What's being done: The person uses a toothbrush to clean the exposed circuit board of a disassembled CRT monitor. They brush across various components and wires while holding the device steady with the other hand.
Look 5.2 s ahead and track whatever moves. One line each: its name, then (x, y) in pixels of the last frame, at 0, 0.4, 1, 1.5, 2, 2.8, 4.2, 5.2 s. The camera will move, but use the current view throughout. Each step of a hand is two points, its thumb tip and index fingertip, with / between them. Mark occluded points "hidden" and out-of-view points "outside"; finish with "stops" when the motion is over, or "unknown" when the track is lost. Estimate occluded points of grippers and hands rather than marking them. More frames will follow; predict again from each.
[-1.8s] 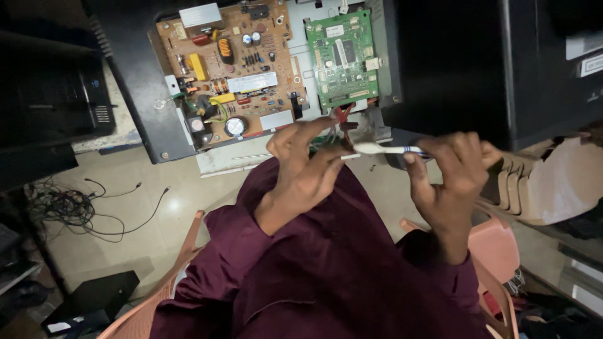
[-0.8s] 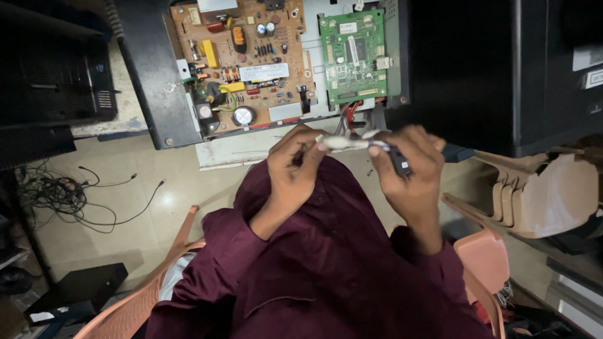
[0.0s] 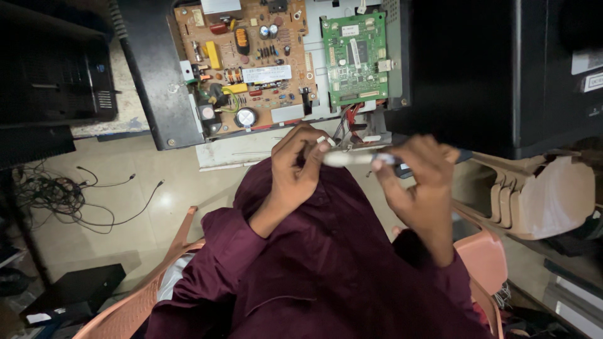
white and blue toothbrush: (383, 158) (420, 143) (396, 131) (400, 135) (402, 137) (394, 153) (395, 143) (349, 127)
gray wire bundle with small connector: (336, 132) (340, 132) (339, 119) (339, 124) (340, 125) (341, 123) (339, 122) (339, 117)
left hand: (326, 143)/(325, 141) (340, 162)/(322, 150) (352, 137)/(349, 124) (331, 142)/(339, 135) (338, 139)/(336, 137) stops
right hand: (376, 164)/(386, 161) (414, 145)/(415, 144) (394, 133)/(395, 133) (394, 139)/(401, 136) (389, 144)/(404, 139) (385, 157)/(399, 152) (392, 149)/(401, 150) (357, 131)/(365, 133)

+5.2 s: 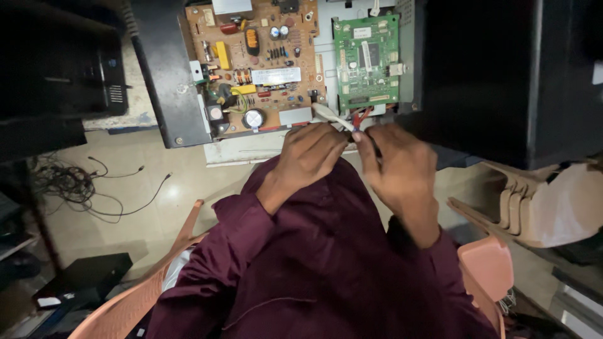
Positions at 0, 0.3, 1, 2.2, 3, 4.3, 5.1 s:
white and blue toothbrush: (356, 132) (354, 140) (377, 140) (351, 118) (374, 147) (394, 151) (335, 124)
left hand: (343, 142)/(344, 138) (343, 147)/(343, 139) (344, 147)/(341, 140) (331, 135)/(335, 123) (304, 123)/(309, 106) (316, 135)/(325, 115) (349, 166)/(358, 161)
right hand: (364, 136)/(372, 139) (361, 141)/(368, 144) (377, 135)/(387, 144) (356, 126)/(367, 112) (394, 158)/(387, 143) (415, 164)/(413, 143) (341, 132)/(368, 128)

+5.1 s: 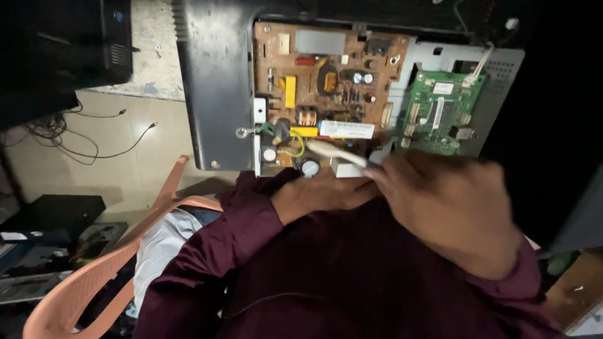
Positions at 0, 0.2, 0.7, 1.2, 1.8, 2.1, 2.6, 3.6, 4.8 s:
white and blue toothbrush: (372, 167) (379, 183) (357, 189) (355, 173) (333, 119) (377, 120) (371, 122) (376, 48) (350, 47)
left hand: (364, 187)/(374, 184) (366, 188)/(372, 183) (371, 183)/(380, 178) (360, 168)/(369, 167) (370, 171)/(379, 168) stops
right hand: (378, 180)/(408, 182) (381, 195)/(409, 200) (356, 205)/(370, 199) (369, 188)/(382, 179) (343, 132)/(373, 104) (362, 137)/(402, 93) (388, 140)/(411, 126) (374, 78)/(410, 40) (352, 63)/(386, 33)

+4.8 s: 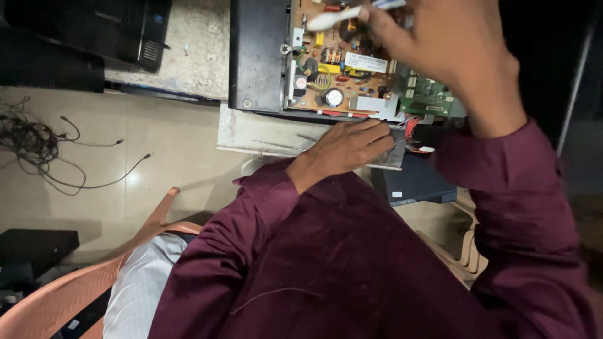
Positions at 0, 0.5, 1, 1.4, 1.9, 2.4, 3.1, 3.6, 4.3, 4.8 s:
white and blue toothbrush: (373, 7) (406, 1) (421, 12) (434, 48) (422, 49) (406, 107) (415, 51) (406, 93) (464, 85) (479, 84)
right hand: (377, 11)/(396, 2) (415, 24)/(432, 5) (419, 27)/(420, 15) (421, 55)/(433, 48) (416, 55)/(430, 53) (403, 111)/(417, 125) (408, 50)/(416, 70) (406, 105)/(422, 119) (467, 84)/(479, 108) (481, 93)/(488, 109)

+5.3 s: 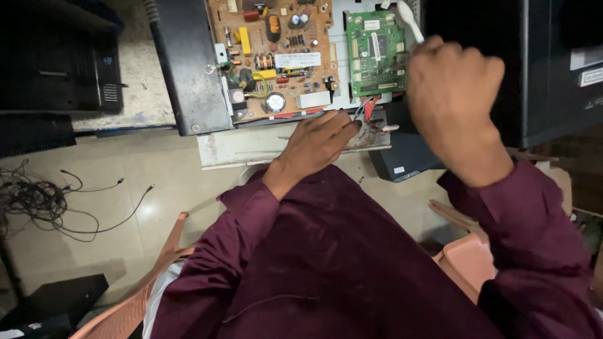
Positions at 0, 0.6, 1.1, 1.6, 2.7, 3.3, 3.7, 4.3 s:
white and blue toothbrush: (421, 42) (392, 46) (407, 39) (378, 73) (393, 137) (393, 132) (428, 138) (412, 114)
right hand: (435, 58)/(443, 68) (390, 54)/(415, 53) (402, 49)/(425, 52) (372, 81)/(393, 89) (388, 143)/(402, 153) (387, 135)/(391, 143) (427, 141)/(423, 153) (422, 114)/(410, 131)

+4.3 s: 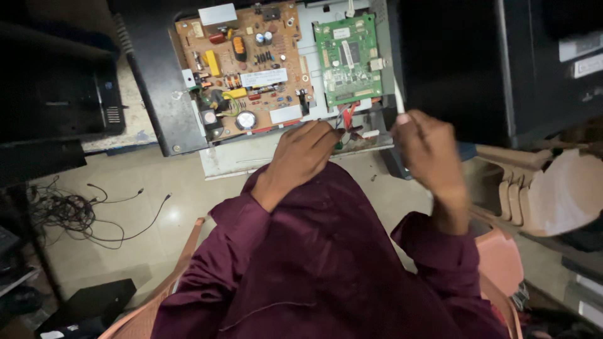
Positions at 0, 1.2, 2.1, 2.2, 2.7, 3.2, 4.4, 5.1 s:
white and blue toothbrush: (402, 115) outside (419, 78) (432, 85) (433, 126) (246, 175) (179, 118) (170, 81)
left hand: (330, 149)/(340, 136) (324, 147)/(340, 131) (324, 147)/(341, 133) (325, 147)/(340, 132) (327, 156)/(340, 143) (251, 176)/(261, 167) (169, 92)/(194, 112) (165, 68)/(188, 105)
right hand: (413, 115)/(402, 132) outside (428, 80)/(423, 87) (427, 87)/(417, 97) (431, 126)/(419, 128) (275, 205)/(266, 179) outside outside

